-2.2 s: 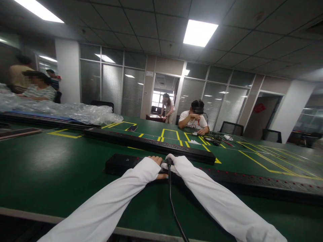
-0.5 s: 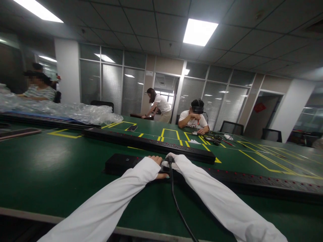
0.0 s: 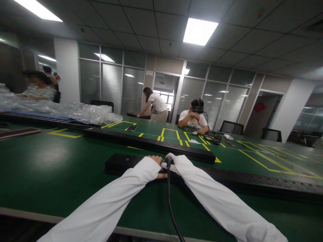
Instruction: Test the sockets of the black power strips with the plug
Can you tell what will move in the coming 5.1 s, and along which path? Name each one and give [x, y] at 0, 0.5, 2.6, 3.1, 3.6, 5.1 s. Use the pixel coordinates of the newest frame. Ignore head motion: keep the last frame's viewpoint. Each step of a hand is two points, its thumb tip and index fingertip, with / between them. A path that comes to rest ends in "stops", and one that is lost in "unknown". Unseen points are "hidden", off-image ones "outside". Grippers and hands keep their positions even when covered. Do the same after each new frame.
black plug with cable: [169, 161] [168, 161] [177, 157] [177, 155] hidden [165, 162]
long black power strip: [217, 178] [216, 178] hidden hidden [220, 178] [209, 175]
right hand: [164, 165]/[167, 159] [164, 164]/[168, 159] [170, 159]/[170, 155] [169, 156]/[171, 155] unknown

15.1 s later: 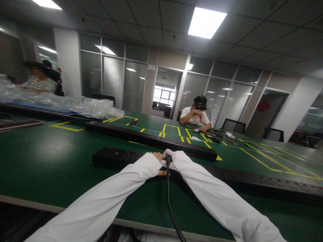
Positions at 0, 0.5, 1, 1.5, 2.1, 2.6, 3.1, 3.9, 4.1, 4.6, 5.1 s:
black plug with cable: [168, 160] [168, 160] [168, 160] [168, 160] [168, 160] [171, 158] [188, 157] [180, 160] stops
long black power strip: [214, 175] [214, 174] [214, 175] [214, 174] [214, 174] [214, 174] [220, 175] [221, 175] stops
left hand: [168, 173]/[162, 161] [169, 173]/[163, 160] [169, 173]/[163, 161] [168, 173]/[162, 161] [168, 173]/[162, 160] [169, 174]/[163, 160] [170, 172]/[164, 158] [174, 175]/[168, 161] stops
right hand: [164, 162]/[166, 158] [163, 162]/[166, 158] [163, 163]/[166, 158] [164, 163]/[166, 158] [164, 163]/[166, 158] [166, 162]/[166, 157] [178, 156]/[181, 157] [173, 161]/[177, 157] stops

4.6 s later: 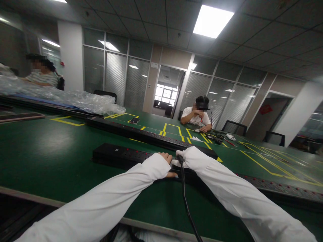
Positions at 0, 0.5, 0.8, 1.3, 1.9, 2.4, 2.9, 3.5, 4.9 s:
black plug with cable: [181, 160] [181, 161] [181, 160] [171, 159] stops
long black power strip: [225, 178] [225, 179] [225, 179] [219, 177] stops
left hand: [177, 175]/[170, 161] [176, 175]/[169, 161] [177, 175]/[170, 161] [171, 176]/[165, 160] [167, 173]/[163, 158] stops
right hand: [175, 161]/[180, 158] [176, 162]/[179, 157] [175, 160]/[178, 157] [167, 162]/[170, 156] [167, 161]/[167, 156] [166, 162]/[165, 156] [163, 162]/[166, 157] [164, 159]/[166, 157] [164, 159]/[166, 156]

